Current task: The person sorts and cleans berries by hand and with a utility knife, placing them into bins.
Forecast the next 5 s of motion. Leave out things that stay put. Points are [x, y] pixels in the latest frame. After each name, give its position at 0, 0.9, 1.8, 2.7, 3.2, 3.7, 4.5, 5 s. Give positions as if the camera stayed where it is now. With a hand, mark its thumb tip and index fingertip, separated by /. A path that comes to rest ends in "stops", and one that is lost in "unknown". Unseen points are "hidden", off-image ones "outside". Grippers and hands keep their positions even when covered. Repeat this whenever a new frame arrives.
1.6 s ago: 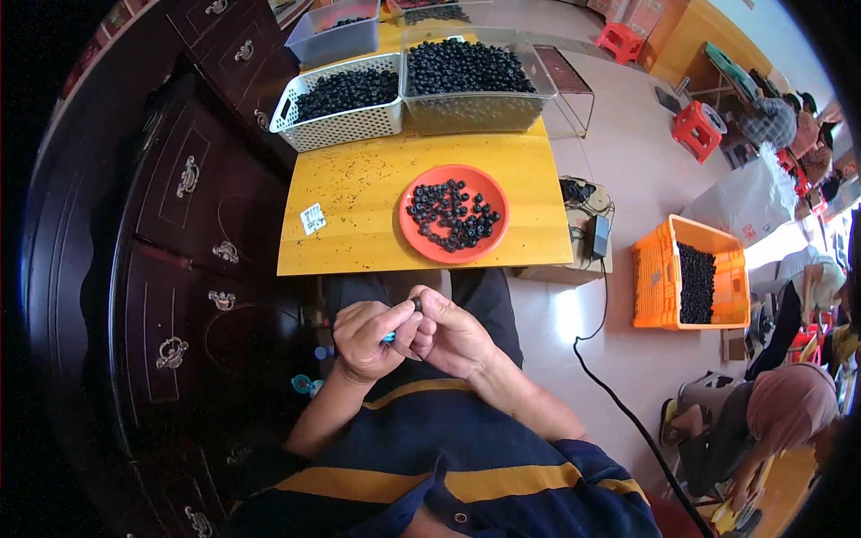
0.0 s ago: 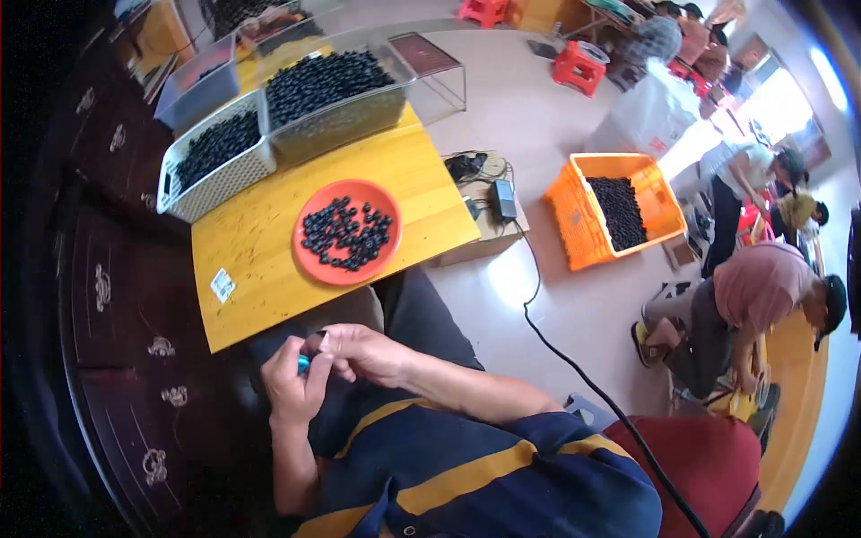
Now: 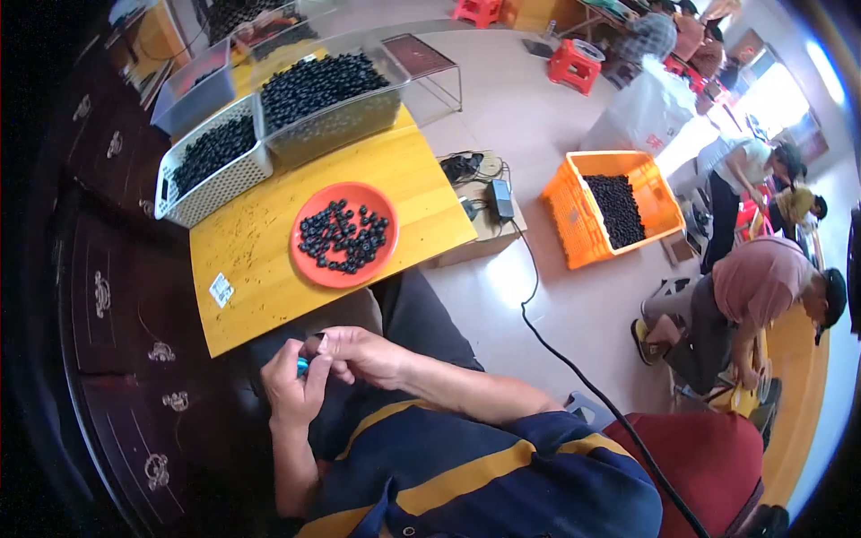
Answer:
utility knife with turquoise handle: [303, 364] [290, 370] [295, 382] [301, 387] [302, 382] [302, 384] [298, 381] [298, 377]
handful of black berries: hidden hidden hidden hidden [357, 226] [351, 226] [366, 209] [375, 205]
black berry: [320, 338] [305, 350] hidden hidden hidden hidden hidden hidden
left hand: [328, 353]/[311, 355] [312, 354]/[300, 362] [298, 370]/[307, 382] stops
right hand: [322, 341]/[317, 356] [309, 336]/[314, 352] [216, 155]/[220, 157] [343, 234]/[347, 201] [343, 240]/[351, 214] [338, 225]/[347, 212] [355, 175]/[347, 182] [370, 181]/[363, 184]

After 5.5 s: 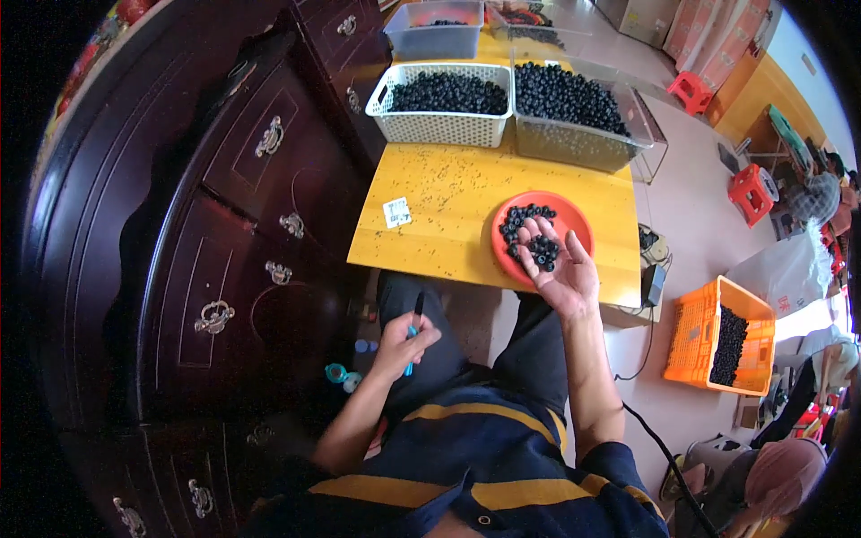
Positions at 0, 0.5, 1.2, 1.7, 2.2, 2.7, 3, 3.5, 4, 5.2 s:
utility knife with turquoise handle: [413, 331] [450, 327] [438, 331] [440, 333] [441, 338] [443, 334] [453, 344] [456, 348] [457, 343] [425, 180]
handful of black berries: [543, 252] [486, 324] [486, 331] [483, 342] [487, 344] hidden hidden hidden hidden [491, 347]
black berry: hidden hidden [467, 320] [469, 324] [470, 325] [477, 333] [482, 347] [482, 350] hidden hidden
left hand: [437, 331]/[428, 338] [475, 326]/[470, 300] [469, 326]/[457, 314] [471, 332]/[466, 320] [471, 332]/[472, 317] [478, 343]/[464, 332] [486, 361]/[470, 343] [487, 362]/[465, 347] [488, 353]/[467, 339] [453, 188]/[433, 174]
right hand: [573, 231]/[543, 220] [503, 297]/[476, 293] [494, 306]/[480, 306] [482, 315]/[465, 325] [485, 318]/[476, 332] [489, 328]/[479, 335] [492, 341]/[483, 345] [487, 349]/[481, 351] [488, 332]/[481, 336] [492, 328]/[473, 327]

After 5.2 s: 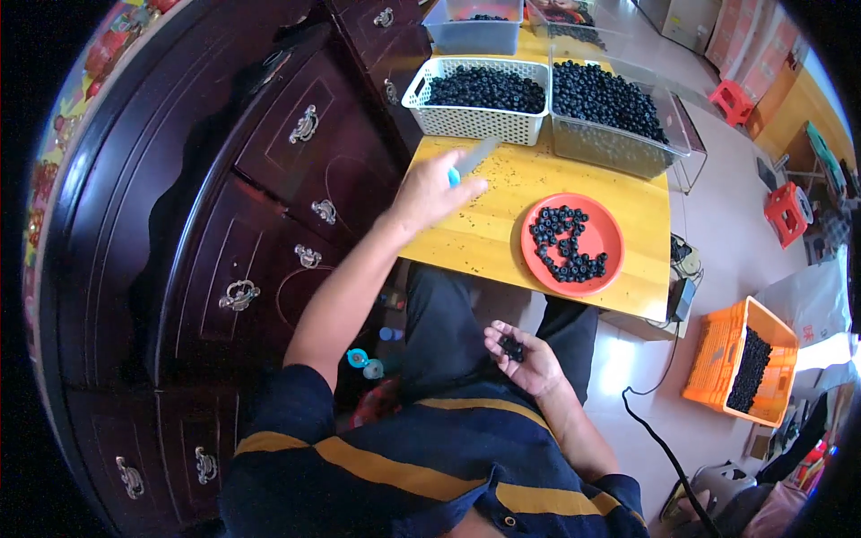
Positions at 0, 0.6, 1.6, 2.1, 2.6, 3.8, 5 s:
utility knife with turquoise handle: [456, 175] [485, 338] [481, 341] [473, 336] [476, 340] [467, 326] [485, 329]
left hand: [483, 185]/[464, 170] [501, 350]/[499, 326] [498, 344]/[502, 330] [491, 342]/[484, 322] [492, 342]/[493, 327] [491, 333]/[490, 335] [503, 337]/[495, 325]

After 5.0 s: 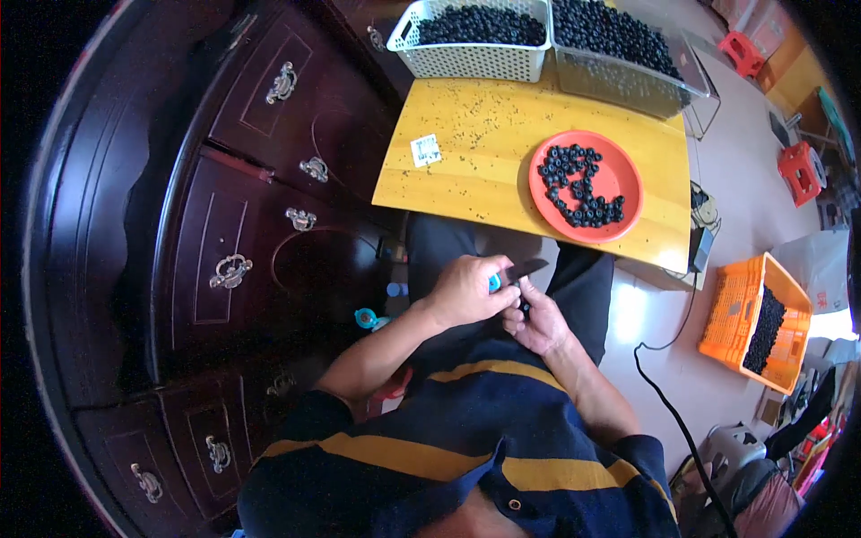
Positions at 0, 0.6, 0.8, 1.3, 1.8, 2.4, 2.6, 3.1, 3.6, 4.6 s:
utility knife with turquoise handle: [495, 281] [470, 110] hidden hidden hidden hidden hidden [487, 299] [500, 306] [482, 299]
left hand: [515, 289]/[506, 276] [497, 115]/[486, 111] [574, 321]/[570, 303] [570, 494]/[563, 457] [593, 531]/[587, 489] [587, 537]/[580, 498] [595, 513]/[588, 476] [507, 305]/[507, 285] [507, 311]/[511, 295] [504, 301]/[503, 283]
right hand: [525, 273]/[511, 287] [521, 281]/[508, 291] [529, 284]/[516, 290] [520, 287]/[511, 297] [517, 289]/[508, 300] [513, 291]/[505, 301] [515, 290]/[506, 302] [540, 269]/[499, 273] [527, 278]/[493, 285] [510, 290]/[505, 289]

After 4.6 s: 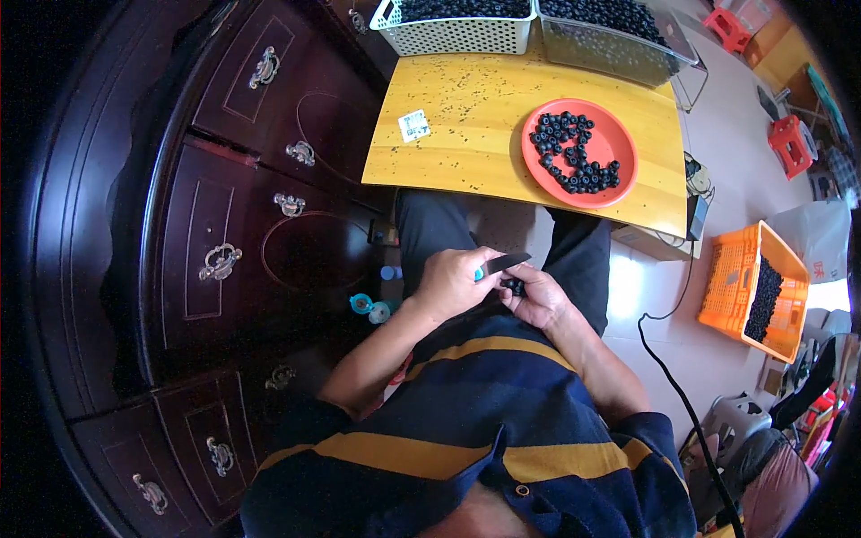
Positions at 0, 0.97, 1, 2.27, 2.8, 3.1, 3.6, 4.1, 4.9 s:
left hand: [503, 273]/[501, 255] [502, 273]/[493, 255] [505, 273]/[495, 255] [513, 279]/[487, 268] [512, 273]/[486, 268] [513, 273]/[488, 266] [514, 269]/[489, 259] [517, 271]/[490, 264] [515, 272]/[483, 263]
right hand: [508, 263]/[502, 262] [517, 249]/[503, 259] [517, 249]/[503, 258] [513, 259]/[503, 267] [513, 260]/[504, 271] [513, 260]/[509, 268] [518, 249]/[508, 259] [515, 256]/[505, 261] [513, 257]/[510, 262]

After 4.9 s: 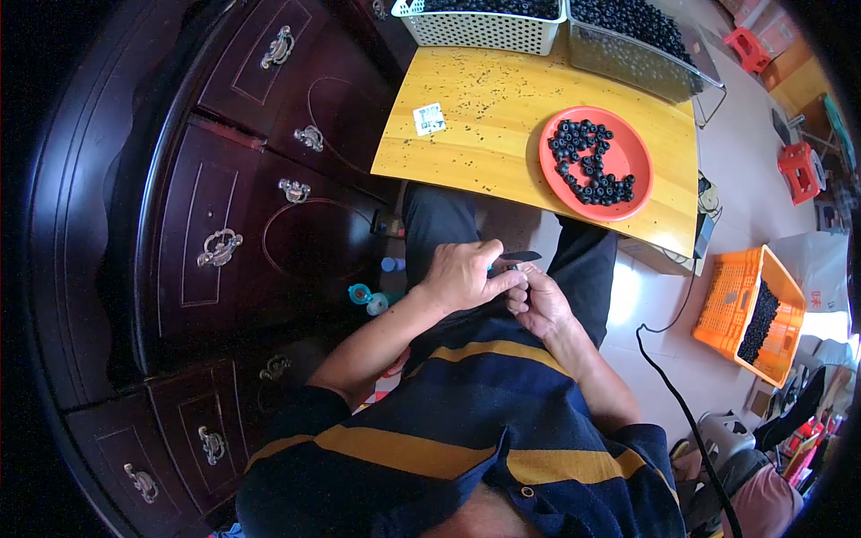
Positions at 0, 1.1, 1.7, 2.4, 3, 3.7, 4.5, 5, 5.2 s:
utility knife with turquoise handle: [490, 265] [480, 265] [483, 271] [485, 272] [486, 270] [489, 258] [482, 215] [493, 273] [492, 273]
left hand: [522, 277]/[490, 266] [501, 266]/[493, 259] [516, 281]/[491, 268] [517, 279]/[493, 268] [518, 273]/[492, 268] [517, 265]/[501, 256] [511, 226]/[499, 212] [515, 286]/[515, 267] [516, 283]/[517, 265]

